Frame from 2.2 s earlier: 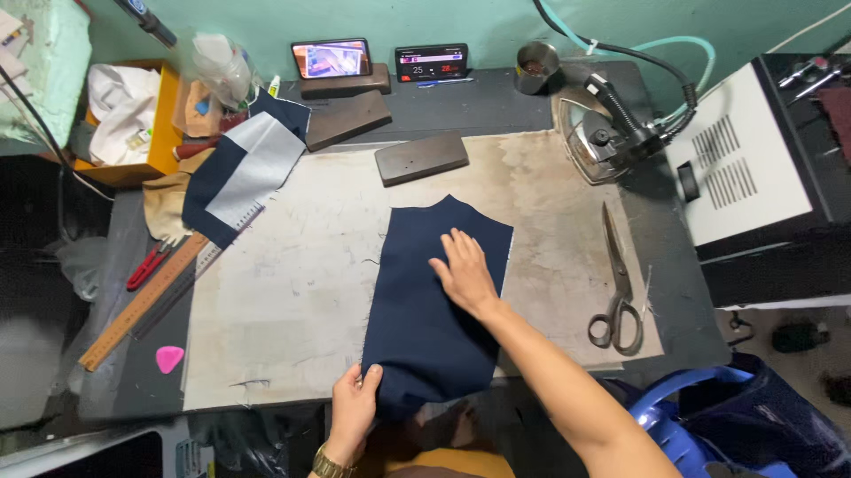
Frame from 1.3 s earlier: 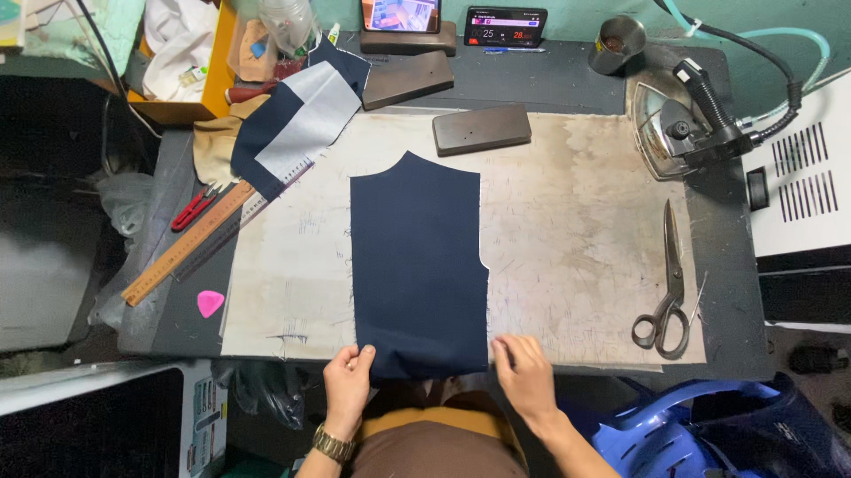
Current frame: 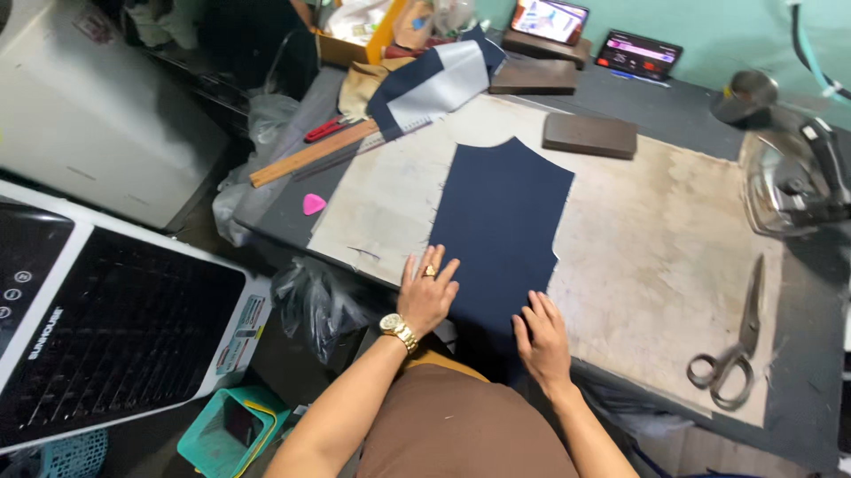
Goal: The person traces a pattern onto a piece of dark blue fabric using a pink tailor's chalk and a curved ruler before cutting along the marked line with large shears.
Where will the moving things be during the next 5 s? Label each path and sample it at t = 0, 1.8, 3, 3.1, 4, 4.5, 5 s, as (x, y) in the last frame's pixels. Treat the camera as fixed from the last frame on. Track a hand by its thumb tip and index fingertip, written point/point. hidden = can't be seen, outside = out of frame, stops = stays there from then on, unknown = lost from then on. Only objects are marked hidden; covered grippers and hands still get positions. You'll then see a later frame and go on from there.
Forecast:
pink tailor's chalk: (312, 203) (603, 123) (612, 245) (608, 248) (557, 276) stops
clear curved ruler: hidden hidden (545, 247) (544, 247) (553, 235) stops
right hand: (513, 315)/(523, 305) (601, 121)/(602, 126) (607, 240)/(610, 230) (601, 242)/(604, 236) (558, 273)/(553, 267) stops

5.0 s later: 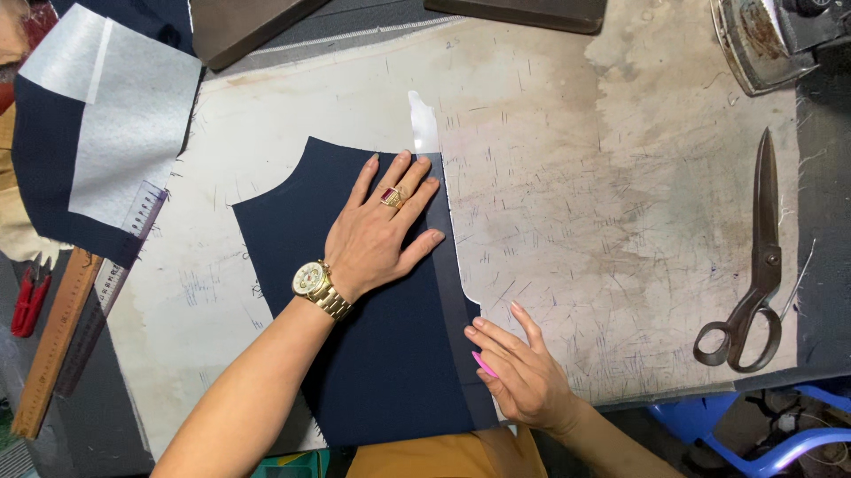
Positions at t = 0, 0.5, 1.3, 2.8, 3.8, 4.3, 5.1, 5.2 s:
pink tailor's chalk: (484, 364) (483, 364) (484, 364) (481, 363) (513, 294) (506, 288) (455, 142) (456, 141)
clear curved ruler: (451, 296) (454, 294) (456, 292) (450, 307) (460, 318) (457, 317) (453, 303) (453, 302)
left hand: (441, 232)/(437, 181) (443, 232)/(437, 181) (443, 230)/(439, 182) (462, 287)/(435, 177) stops
right hand: (484, 368)/(474, 357) (481, 368)/(473, 358) (480, 366)/(473, 355) (477, 363)/(466, 351) (520, 299)/(509, 281) (498, 292)/(500, 273) (458, 139)/(459, 133) (457, 139)/(458, 132)

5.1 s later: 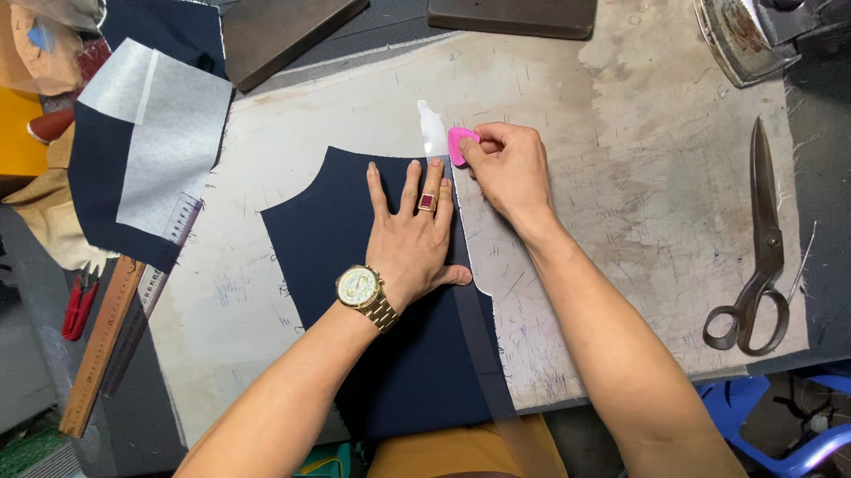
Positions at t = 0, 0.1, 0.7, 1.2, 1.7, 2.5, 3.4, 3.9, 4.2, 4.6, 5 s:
pink tailor's chalk: (461, 145) (462, 144) (461, 142) (464, 144) (463, 159) (472, 194) (477, 229) (475, 244) (537, 290) (625, 285) (624, 285)
clear curved ruler: (465, 295) (465, 294) (465, 293) (463, 294) (464, 294) (466, 298) (464, 296) (464, 295) (464, 299) (281, 305) (240, 396)
left hand: (472, 284)/(446, 182) (472, 284)/(446, 183) (471, 285)/(446, 183) (471, 285)/(446, 183) (472, 285)/(446, 185) (470, 286)/(445, 185) (470, 288)/(443, 185) (470, 288)/(443, 185) (465, 286)/(441, 186) (294, 277)/(286, 207) (297, 322)/(298, 293)
right hand: (464, 142)/(465, 136) (462, 142)/(464, 136) (463, 145)/(461, 145) (466, 145)/(462, 146) (466, 161)/(464, 162) (470, 196)/(468, 197) (475, 233)/(477, 231) (476, 250)/(478, 248) (540, 294)/(545, 286) (641, 289)/(659, 274) (737, 315)/(739, 297)

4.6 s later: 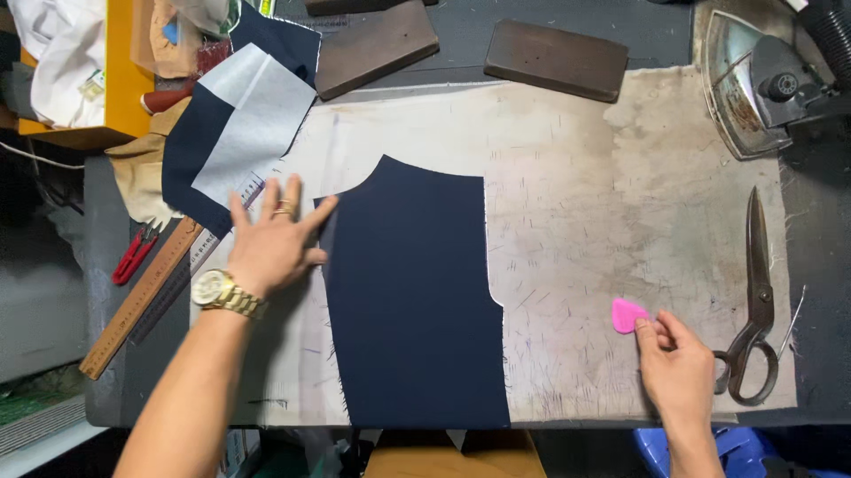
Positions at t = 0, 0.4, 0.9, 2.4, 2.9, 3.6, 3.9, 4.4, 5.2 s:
clear curved ruler: (315, 281) (250, 318) stops
large metal shears: (759, 305) (764, 306) (754, 309) (605, 357) (601, 360) (589, 369) (586, 379) (583, 390) (556, 398)
left hand: (333, 257)/(339, 196) (328, 297)/(335, 270) (454, 359)/(460, 341) (481, 342)/(475, 326) (482, 341)/(477, 325) (482, 342)/(477, 327) (481, 341)/(476, 326) (494, 339)/(486, 325) (489, 317)/(487, 306)
right hand: (643, 323)/(660, 314) (730, 359)/(733, 344) (739, 375)/(755, 348) (648, 413)/(661, 418) (644, 412)/(654, 417) (623, 431)/(632, 430) (612, 435)/(625, 441) (611, 451)/(615, 459) (566, 456)/(571, 461)

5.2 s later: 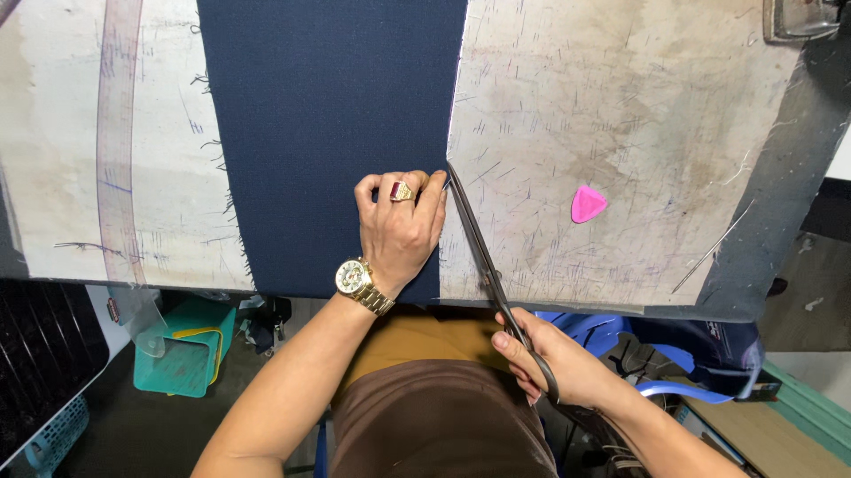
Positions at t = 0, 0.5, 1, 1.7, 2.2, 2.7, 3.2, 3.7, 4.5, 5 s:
dark blue fabric panel: (338, 143) (333, 146) (332, 141) (328, 138) (329, 130) (328, 129) (332, 125) stops
large metal shears: (493, 281) (482, 285) (480, 279) (463, 284) (459, 282) (451, 276) (448, 263) (440, 254) (436, 253) (437, 233)
right hand: (492, 337)/(494, 340) (472, 337)/(479, 343) (471, 335)/(482, 343) (445, 341)/(453, 342) (440, 338)/(447, 342) (428, 330)/(436, 335) (425, 320)/(427, 319) (414, 310)/(416, 306) (408, 307)/(410, 307) (405, 290)/(408, 287)

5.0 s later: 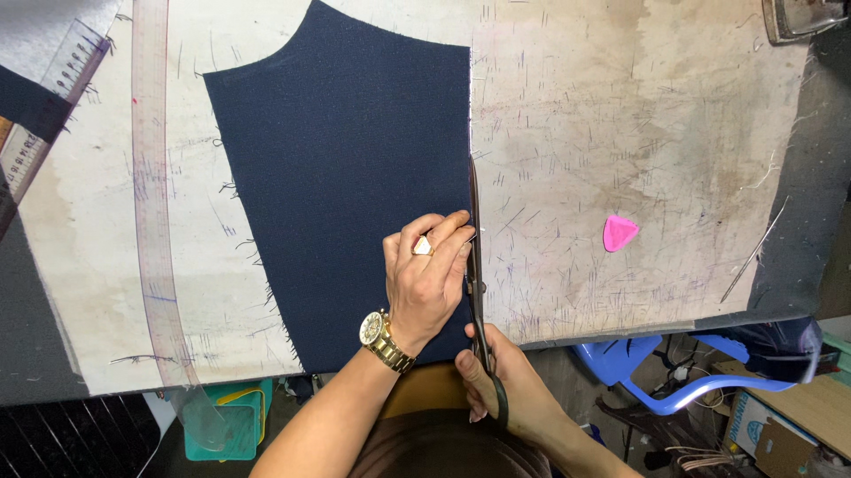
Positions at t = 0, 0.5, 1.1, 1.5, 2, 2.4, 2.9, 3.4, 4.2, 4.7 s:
large metal shears: (477, 287) (476, 287) (476, 276) (475, 272) (475, 272) (476, 271) (476, 254) (477, 253) (477, 234) (476, 231)
left hand: (464, 242)/(473, 230) (464, 243)/(472, 228) (463, 242)/(472, 229) (464, 242)/(472, 229) (463, 242)/(472, 230) (466, 241)/(474, 229) (462, 242)/(472, 229) (462, 243)/(473, 230) (451, 234)/(458, 232) (450, 234)/(456, 231)
right hand: (459, 353)/(457, 343) (453, 347)/(455, 344) (458, 344)/(455, 335) (453, 334)/(455, 330) (453, 333)/(455, 333) (456, 333)/(456, 334) (450, 317)/(453, 312) (452, 315)/(456, 314) (459, 297)/(457, 300) (451, 293)/(450, 293)

